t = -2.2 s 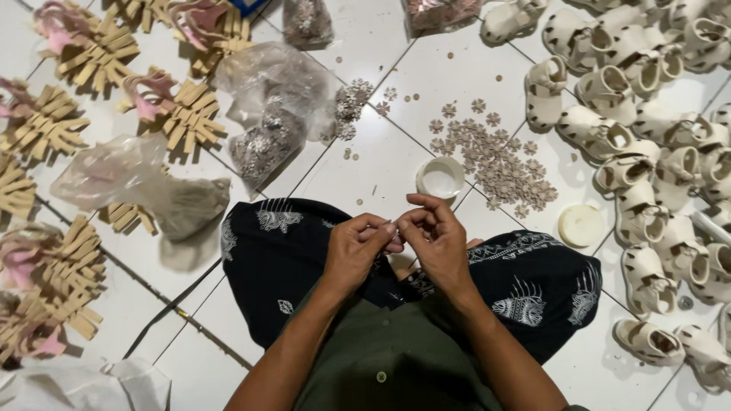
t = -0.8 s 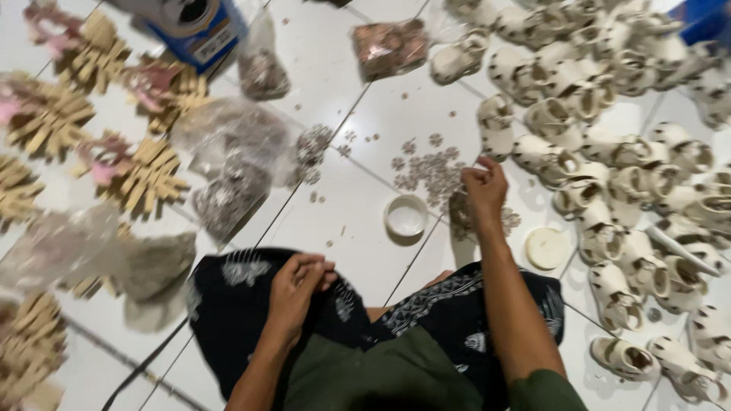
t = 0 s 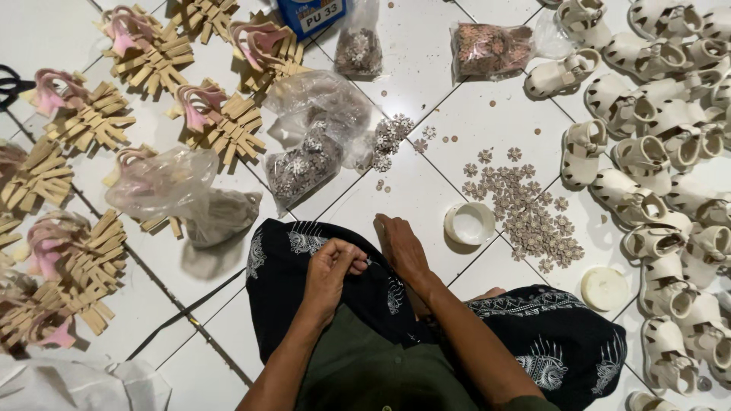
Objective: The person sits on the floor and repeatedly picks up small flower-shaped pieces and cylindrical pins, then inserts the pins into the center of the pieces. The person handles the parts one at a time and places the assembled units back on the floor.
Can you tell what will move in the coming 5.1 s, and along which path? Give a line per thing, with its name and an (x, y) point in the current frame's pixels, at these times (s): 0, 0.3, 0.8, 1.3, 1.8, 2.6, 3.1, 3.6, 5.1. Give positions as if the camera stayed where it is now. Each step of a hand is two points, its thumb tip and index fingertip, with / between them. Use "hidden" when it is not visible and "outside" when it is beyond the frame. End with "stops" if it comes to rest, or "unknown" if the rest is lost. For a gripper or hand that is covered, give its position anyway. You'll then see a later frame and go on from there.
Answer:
round cream plastic lid: (605, 289) (605, 289) (605, 289) (605, 289) (605, 289) (605, 289) (605, 289) (625, 260) (414, 246)
left hand: (352, 248)/(358, 255) (357, 246)/(363, 250) (347, 241)/(354, 252) (354, 246)/(360, 253) (351, 233)/(356, 254) (399, 229)/(406, 217) (465, 259)/(455, 211) (453, 259)/(443, 239) (380, 208)/(434, 211)
right hand: (387, 236)/(380, 215) (390, 235)/(385, 219) (390, 235)/(389, 225) (412, 190)/(405, 168) (405, 220)/(405, 195) (475, 241)/(416, 227) (593, 273)/(592, 254) (585, 267)/(662, 240) (439, 316)/(407, 271)

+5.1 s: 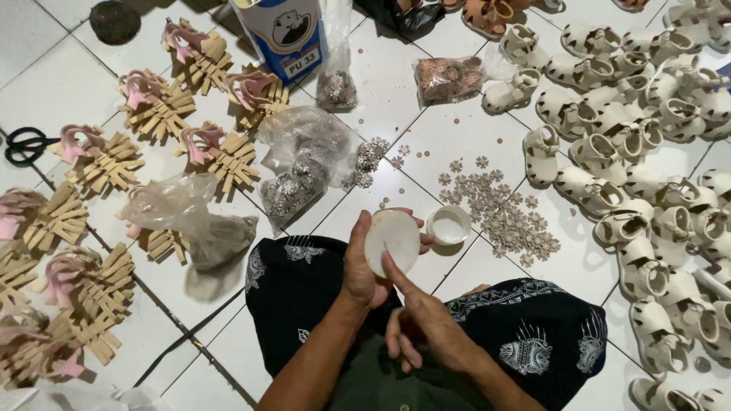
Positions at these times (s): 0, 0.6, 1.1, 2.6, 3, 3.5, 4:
round cream plastic lid: (392, 243) (390, 273) (400, 284) (581, 290) stops
left hand: (360, 214)/(409, 214) (361, 241)/(403, 246) (377, 250)/(413, 257) (363, 259)/(370, 262) (364, 245)/(370, 247) (377, 224)/(390, 238) (390, 222)/(398, 245)
right hand: (415, 297)/(385, 262) (412, 311)/(415, 313) (404, 323)/(417, 278) (416, 256)/(415, 258) (404, 276)/(412, 270) (378, 269)/(377, 243) (407, 266)/(390, 255)

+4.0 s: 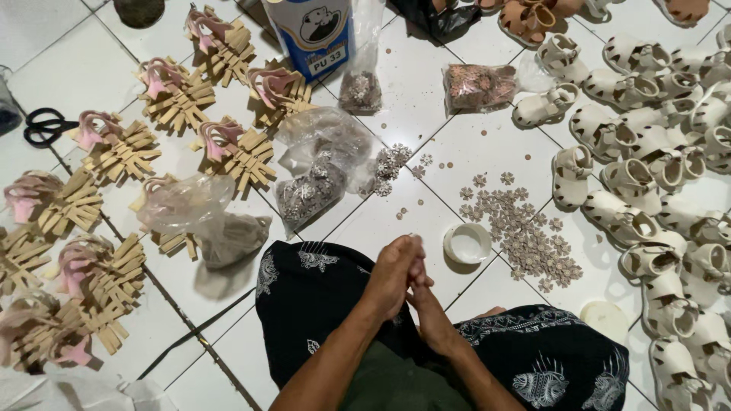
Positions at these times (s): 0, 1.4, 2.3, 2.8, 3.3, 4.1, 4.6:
small flower-shaped piece: (418, 171) (419, 180) (395, 276) (397, 276) (404, 275) (415, 275) (415, 274)
left hand: (409, 235)/(416, 260) (384, 258)/(390, 266) (386, 276)/(391, 271) (386, 275)/(393, 274) (394, 274)/(399, 271) (410, 270)/(418, 271) (411, 271)/(420, 273)
right hand: (423, 281)/(405, 265) (424, 181)/(436, 162) (450, 265)/(464, 246) (447, 267)/(462, 251) (458, 276)/(468, 274) (426, 298)/(420, 275) (426, 298)/(418, 272)

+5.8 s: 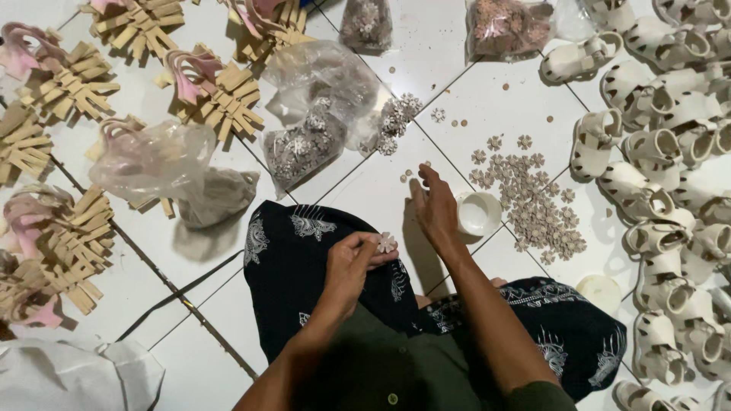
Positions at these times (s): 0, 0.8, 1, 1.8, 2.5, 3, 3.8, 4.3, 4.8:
small flower-shaped piece: (386, 242) (393, 235) (404, 240) (416, 248) (416, 247) (393, 248) (376, 248) stops
tiny round brown centre piece: (409, 172) (430, 212) (444, 233) (421, 251) hidden hidden hidden hidden hidden
left hand: (374, 239)/(384, 241) (381, 232)/(393, 234) (393, 234)/(403, 237) (412, 242)/(422, 246) (408, 243)/(417, 245) (383, 242)/(393, 247) (365, 244)/(376, 247) stops
right hand: (414, 184)/(424, 166) (435, 211)/(445, 190) (450, 229)/(458, 209) (430, 254)/(448, 229) (425, 267)/(428, 240) (483, 144)/(494, 123) (451, 122)/(456, 110) (448, 136)/(455, 111) (456, 127)/(474, 116)

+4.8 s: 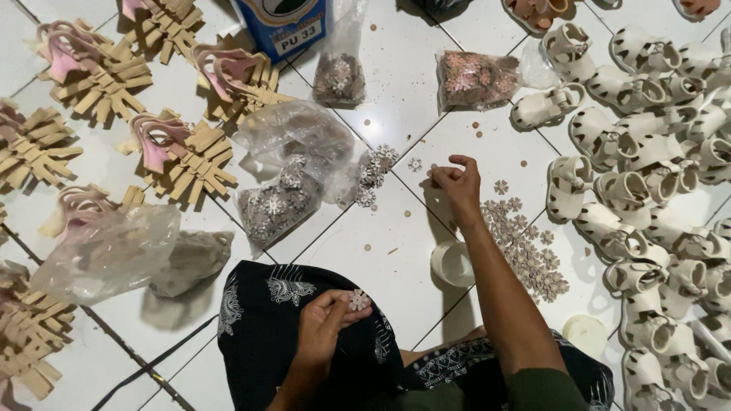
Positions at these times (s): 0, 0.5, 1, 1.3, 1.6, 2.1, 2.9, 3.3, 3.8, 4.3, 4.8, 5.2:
small flower-shaped piece: (359, 299) (361, 302) (364, 300) (361, 299) (366, 296) (356, 297) (386, 293) (389, 299) (396, 301) (402, 313) (395, 309) (400, 314)
tiny round brown centre piece: (407, 213) (407, 213) (407, 213) (407, 213) (407, 213) (397, 221) (407, 330) (396, 340) (396, 331) hidden hidden hidden
left hand: (347, 295)/(360, 297) (351, 295)/(364, 298) (352, 294)/(365, 298) (350, 292)/(364, 296) (353, 289)/(366, 293) (342, 293)/(356, 294) (374, 289)/(385, 289) (381, 291)/(392, 291) (381, 295)/(394, 298) (399, 311)/(401, 305) (368, 290)/(397, 300) (371, 294)/(400, 305)
right hand: (433, 167)/(449, 156) (443, 180)/(455, 166) (410, 207)/(411, 189) (403, 212)/(401, 199) (411, 220)/(420, 201) (401, 216)/(399, 196) (408, 302)/(418, 271) (400, 308)/(417, 280) (410, 302)/(421, 272) stops

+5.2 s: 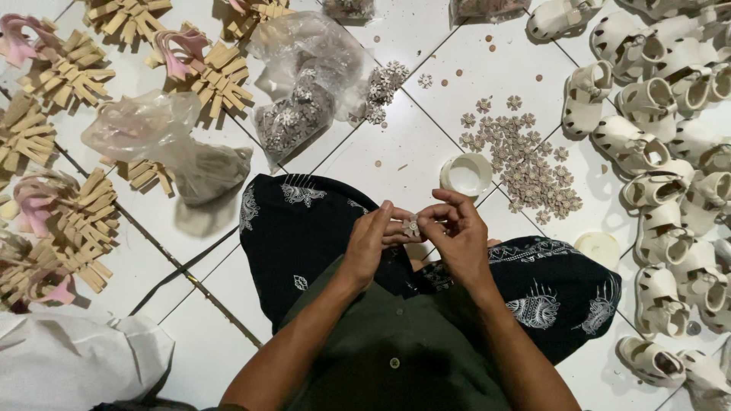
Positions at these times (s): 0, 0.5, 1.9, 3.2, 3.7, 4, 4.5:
small flower-shaped piece: (411, 226) (418, 226) (513, 150) hidden hidden hidden hidden
bunch of flower-shaped pieces: (386, 83) (386, 83) (386, 83) (386, 83) (386, 87) (404, 92) (400, 174)
left hand: (383, 204)/(412, 220) (415, 224)/(419, 231) (384, 228)/(388, 225) (376, 195)/(376, 209) (352, 196)/(364, 202) (352, 194)/(362, 199) (347, 187)/(356, 200)
right hand: (422, 220)/(434, 194) (427, 223)/(437, 198) (506, 155)/(520, 141) (414, 141)/(446, 113) (376, 111)/(379, 55) (404, 111)/(424, 64) (393, 187)/(410, 144)

